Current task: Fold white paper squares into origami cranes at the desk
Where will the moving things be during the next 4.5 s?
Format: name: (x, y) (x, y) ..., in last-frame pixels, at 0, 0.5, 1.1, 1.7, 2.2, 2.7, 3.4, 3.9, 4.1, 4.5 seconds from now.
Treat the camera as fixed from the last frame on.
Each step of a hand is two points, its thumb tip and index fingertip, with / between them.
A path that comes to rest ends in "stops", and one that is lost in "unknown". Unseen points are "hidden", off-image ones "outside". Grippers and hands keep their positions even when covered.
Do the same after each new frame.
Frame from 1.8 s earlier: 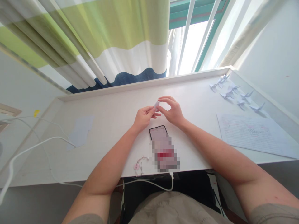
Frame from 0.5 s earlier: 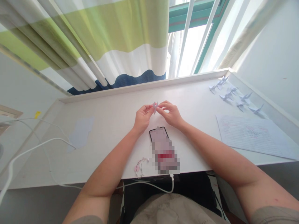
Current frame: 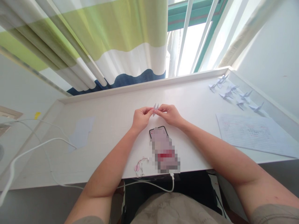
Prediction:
left hand: (155, 110)/(155, 110) (157, 108)/(155, 112) (159, 110)/(156, 113) (160, 110)/(157, 113) (159, 110)/(156, 114) (161, 113)/(158, 113) (161, 112)/(153, 112) (160, 112)/(158, 113) (159, 111)/(157, 112) (158, 111)/(157, 113)
right hand: (152, 111)/(155, 115) (154, 110)/(158, 114) (156, 108)/(158, 110) (157, 106)/(157, 110) (158, 105)/(158, 108) (157, 105)/(158, 108) (155, 110)/(158, 111) stops

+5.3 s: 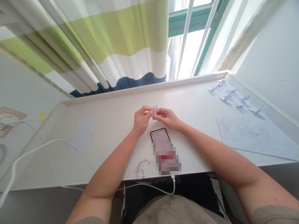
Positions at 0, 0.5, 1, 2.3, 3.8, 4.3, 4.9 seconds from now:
white origami crane: (155, 112) (155, 113) (158, 111) (160, 115) (157, 112) stops
left hand: (156, 109)/(154, 113) (155, 108)/(153, 111) (156, 111)/(155, 109) (159, 116)/(155, 111) (154, 113)/(154, 112) (156, 112)/(153, 112) (157, 114)/(152, 109)
right hand: (153, 116)/(153, 117) (152, 117)/(156, 121) (158, 115)/(159, 120) (160, 117)/(158, 120) (154, 113)/(156, 117) stops

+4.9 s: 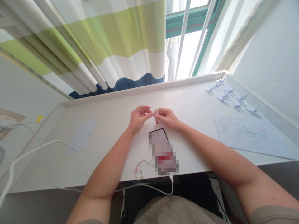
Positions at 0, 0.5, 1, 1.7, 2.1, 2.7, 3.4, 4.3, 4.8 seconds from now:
white origami crane: (156, 113) (156, 114) (156, 113) (153, 113) (153, 112) (154, 110) (153, 113) (209, 96) (213, 102)
left hand: (154, 114)/(150, 109) (155, 116)/(153, 115) (150, 109)/(153, 113) (151, 110)/(149, 113) (151, 109)/(149, 113) (149, 111)/(149, 110) (150, 112)/(149, 114) (212, 94)/(211, 97) (210, 98)/(211, 99)
right hand: (153, 115)/(154, 118) (152, 117)/(155, 120) (153, 114)/(155, 119) (153, 114)/(154, 114) (153, 114)/(154, 111) (153, 112)/(156, 110) (157, 116)/(154, 113) (213, 96)/(215, 102) (219, 102)/(224, 104)

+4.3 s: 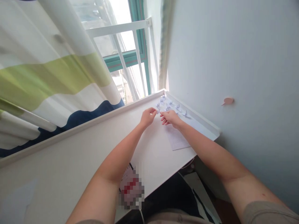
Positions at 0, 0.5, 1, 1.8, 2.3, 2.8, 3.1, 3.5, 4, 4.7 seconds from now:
white origami crane: (158, 111) (164, 114) stops
white paper square: hidden hidden hidden outside (63, 191) (116, 141) (115, 142) (115, 142) (111, 141) (114, 144)
left hand: (157, 112)/(157, 114) (159, 114)/(160, 114) (109, 137)/(110, 134) outside outside (105, 155)/(104, 144) (114, 148)/(114, 141) (107, 145)/(110, 142) (101, 142)/(103, 142) (104, 144)/(106, 143)
right hand: (158, 113)/(161, 117) (165, 115)/(167, 116) (126, 140)/(127, 141) outside (62, 195)/(61, 194) (117, 144)/(114, 142) (116, 143)/(114, 142) (114, 146)/(112, 141) (115, 134)/(114, 136) (117, 136)/(114, 137)

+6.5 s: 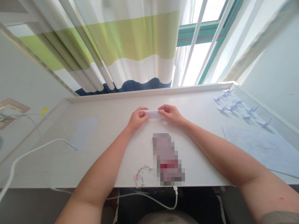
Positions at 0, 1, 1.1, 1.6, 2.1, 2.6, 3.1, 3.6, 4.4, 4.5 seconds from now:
white paper square: (154, 114) (155, 116) (155, 116) (158, 120) (155, 115) (155, 119) (155, 120) (155, 119) (154, 115) (152, 114)
left hand: (152, 116)/(149, 111) (152, 115)/(149, 114) (152, 115)/(149, 114) (155, 117)/(153, 116) (154, 114)/(153, 117) (155, 115)/(151, 122) (156, 116)/(152, 121) (155, 116)/(151, 121) (153, 113)/(152, 117) (152, 112)/(151, 116)
right hand: (157, 112)/(158, 112) (157, 113)/(158, 112) (157, 113)/(158, 112) (157, 115)/(158, 117) (156, 111)/(157, 113) (156, 111)/(157, 116) (155, 112)/(158, 116) (156, 110)/(157, 115) (155, 110)/(157, 117) (153, 113)/(158, 121)

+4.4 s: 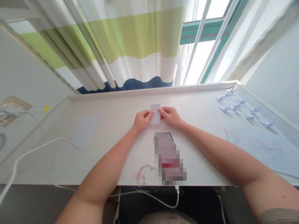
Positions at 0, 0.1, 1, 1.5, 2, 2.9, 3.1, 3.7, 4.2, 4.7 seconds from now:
white paper square: (156, 114) (154, 113) (156, 115) (157, 116) (154, 112) (153, 110) (151, 109) (152, 111) (155, 108) (156, 111)
right hand: (157, 109)/(159, 116) (155, 112)/(160, 120) (158, 109)/(160, 115) (159, 106)/(161, 115) (155, 111)/(161, 120) (155, 114)/(158, 122) (154, 115)/(159, 124) (156, 115)/(155, 113) (160, 111)/(158, 108) (160, 113)/(158, 112)

